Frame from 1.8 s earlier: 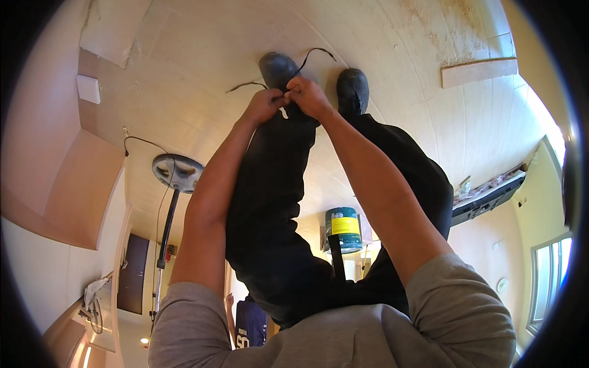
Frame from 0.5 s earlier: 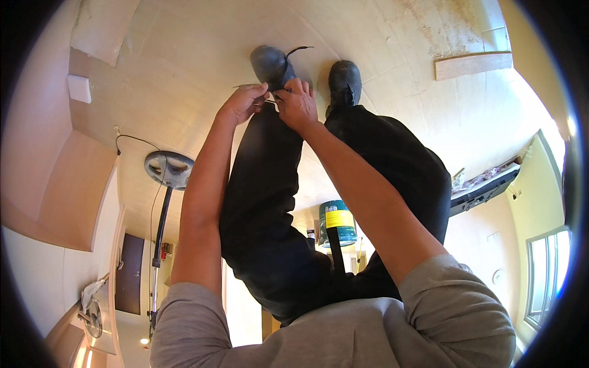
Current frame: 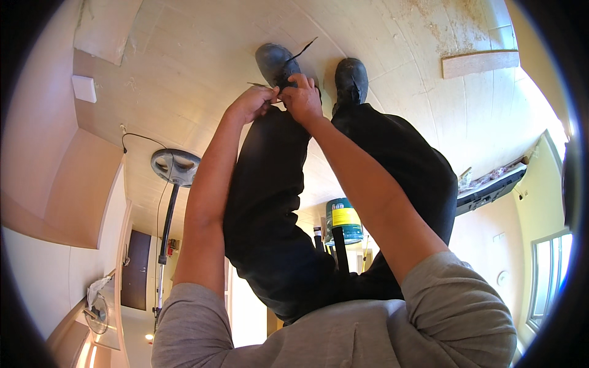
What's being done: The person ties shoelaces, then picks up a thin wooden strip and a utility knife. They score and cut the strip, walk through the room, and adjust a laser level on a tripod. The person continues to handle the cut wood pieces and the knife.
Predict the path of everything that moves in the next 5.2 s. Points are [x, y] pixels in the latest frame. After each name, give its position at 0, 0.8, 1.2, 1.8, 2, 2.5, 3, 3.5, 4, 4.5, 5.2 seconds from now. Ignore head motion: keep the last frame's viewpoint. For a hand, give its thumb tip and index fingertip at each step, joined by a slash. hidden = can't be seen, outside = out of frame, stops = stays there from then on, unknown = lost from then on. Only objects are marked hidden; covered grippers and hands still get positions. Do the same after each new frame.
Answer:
left hand: [277, 88]/[273, 99] [281, 97]/[280, 101] [271, 102]/[261, 109] [256, 88]/[248, 91] [272, 53]/[276, 43] [272, 95]/[271, 88] [279, 95]/[274, 90] [278, 99]/[277, 97] [279, 100]/[280, 101] [272, 93]/[266, 89] [259, 126]/[248, 120]
right hand: [284, 99]/[282, 94] [286, 101]/[280, 93] [318, 92]/[312, 97] [271, 99]/[267, 87] [268, 93]/[270, 93] [269, 88]/[276, 96] [277, 89]/[276, 80] [287, 97]/[281, 70] [283, 105]/[287, 102] [314, 105]/[313, 100] [350, 103]/[350, 96]

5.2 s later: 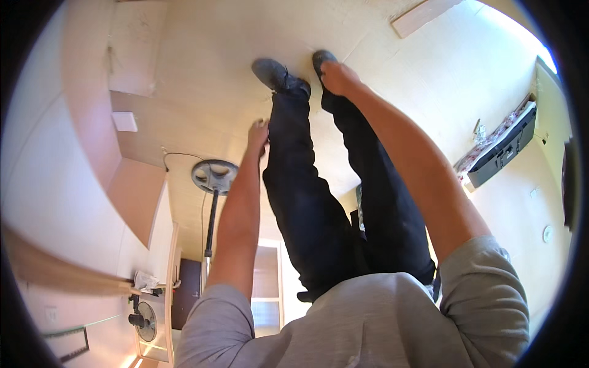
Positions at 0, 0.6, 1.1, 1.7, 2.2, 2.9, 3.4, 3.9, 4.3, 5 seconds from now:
thin wooden strip: hidden [119, 277] [119, 277] [119, 277] [119, 277] [119, 277] [112, 276] [119, 309] [128, 314] [130, 313]
left hand: [267, 115]/[260, 115] [266, 217]/[266, 208] [266, 219]/[272, 216] [164, 238]/[165, 233] [236, 218]/[239, 212] [136, 277]/[140, 276] [121, 261]/[125, 265] [134, 305]/[132, 298] [174, 321]/[170, 313] [205, 291]/[201, 283]
right hand: [321, 77]/[322, 73] [449, 115]/[446, 108] [402, 38]/[397, 29] unknown

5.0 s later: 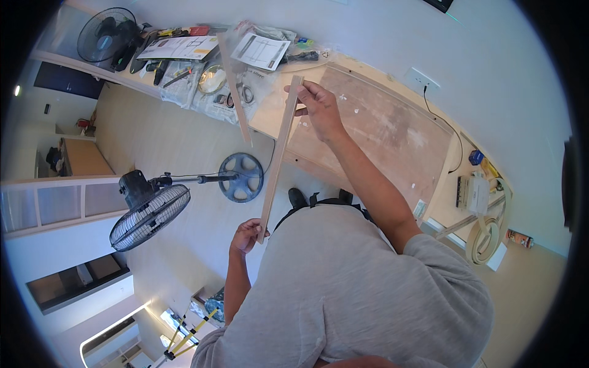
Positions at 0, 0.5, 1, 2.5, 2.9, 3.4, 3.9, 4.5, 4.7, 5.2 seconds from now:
thin wooden strip: [279, 156] [279, 160] [278, 164] [281, 169] [277, 162] [246, 108] [291, 99] [311, 104] [313, 110] [341, 149]
left hand: [259, 228]/[263, 223] [255, 224]/[264, 224] [258, 227]/[261, 225] [259, 231]/[258, 227] [257, 223]/[255, 220] [281, 123]/[276, 122] [311, 109]/[307, 108] [312, 115]/[307, 115] [307, 121]/[298, 109] [325, 158]/[332, 144]
right hand: [296, 88]/[290, 87] [289, 91]/[294, 88] [295, 94]/[295, 89] [312, 99]/[312, 90] [312, 96]/[312, 89] [322, 144]/[306, 142] [348, 140]/[347, 119] [376, 135]/[371, 122] [395, 138]/[390, 126] [415, 141]/[414, 127]

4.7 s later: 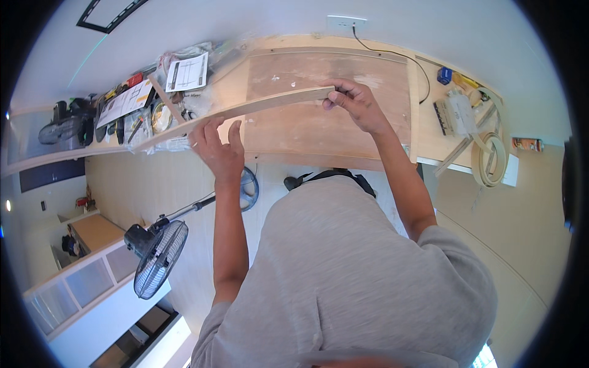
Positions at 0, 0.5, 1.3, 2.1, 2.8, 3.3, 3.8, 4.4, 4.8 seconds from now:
thin wooden strip: [235, 110] [281, 132] [289, 137] [277, 147] [260, 147] [248, 122] stops
left hand: [236, 122]/[222, 116] [272, 147]/[272, 131] [284, 154]/[281, 138] [279, 165]/[274, 151] [261, 160]/[256, 150] [252, 129]/[246, 119] stops
right hand: [331, 95]/[321, 86] [360, 88]/[351, 74] [352, 80]/[347, 67] [301, 77]/[297, 71] [275, 83]/[272, 75] [256, 94]/[253, 79] stops

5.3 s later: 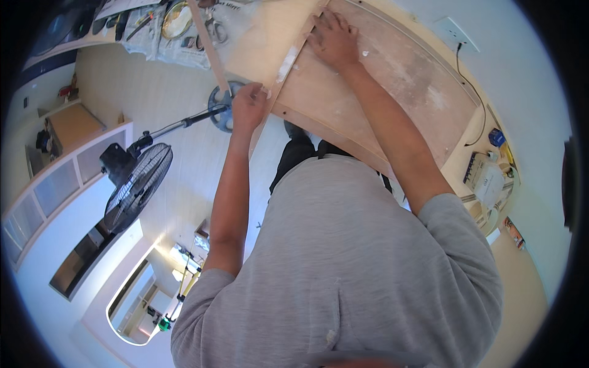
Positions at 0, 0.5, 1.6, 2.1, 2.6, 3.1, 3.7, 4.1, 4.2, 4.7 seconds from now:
thin wooden strip: [274, 90] [273, 93] [274, 87] [275, 88] [275, 90] [276, 89] [268, 92] [273, 95] [293, 104] [333, 131]
left hand: [264, 92]/[261, 86] [272, 103]/[271, 102] [272, 98]/[272, 100] [274, 98]/[274, 99] [274, 97]/[275, 99] [270, 108]/[269, 108] [263, 112]/[263, 118] [253, 136]/[254, 138] [265, 140]/[263, 141] [297, 140]/[294, 123]
right hand: [308, 36]/[314, 17] [311, 36]/[316, 16] [306, 34]/[308, 15] [280, 94]/[272, 90] [280, 95]/[274, 92] [281, 94]/[270, 88] [276, 96]/[263, 90] [274, 117]/[264, 106] [287, 124]/[278, 113] [329, 142]/[329, 124]

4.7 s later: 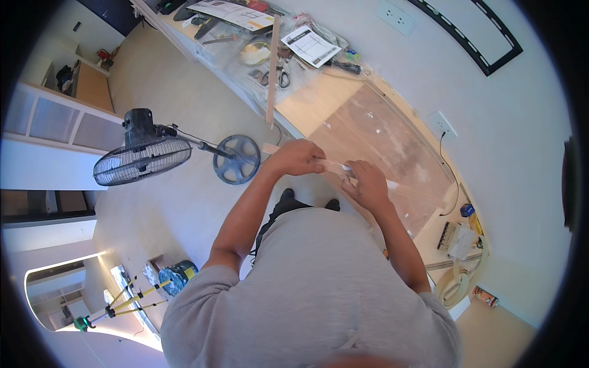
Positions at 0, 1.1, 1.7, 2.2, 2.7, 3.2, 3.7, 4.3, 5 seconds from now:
thin wooden strip: [350, 172] [338, 258] [354, 298] [368, 267] [357, 286] [341, 303] [345, 319] [338, 342] [348, 356]
small translucent plastic box: [458, 241] [458, 241] [458, 241] [458, 241] [458, 241] [458, 241] [458, 241] [455, 228] [459, 196]
red and black utility knife: hidden hidden hidden hidden [456, 252] [456, 252] [456, 252] [456, 252] [453, 236]
left hand: [322, 171]/[320, 161] [323, 212]/[330, 206] [354, 264]/[364, 259] [278, 249]/[276, 242] [277, 224]/[275, 218] [305, 219]/[305, 213] [353, 255]/[355, 249] [435, 252]/[446, 243] [459, 233]/[459, 223]
right hand: [345, 179]/[348, 166] [325, 236]/[336, 234] [353, 290]/[356, 289] [369, 271]/[367, 269] [358, 280]/[358, 279] [342, 301]/[342, 299] [348, 318]/[347, 316] [336, 343]/[335, 341] [351, 361]/[351, 355]

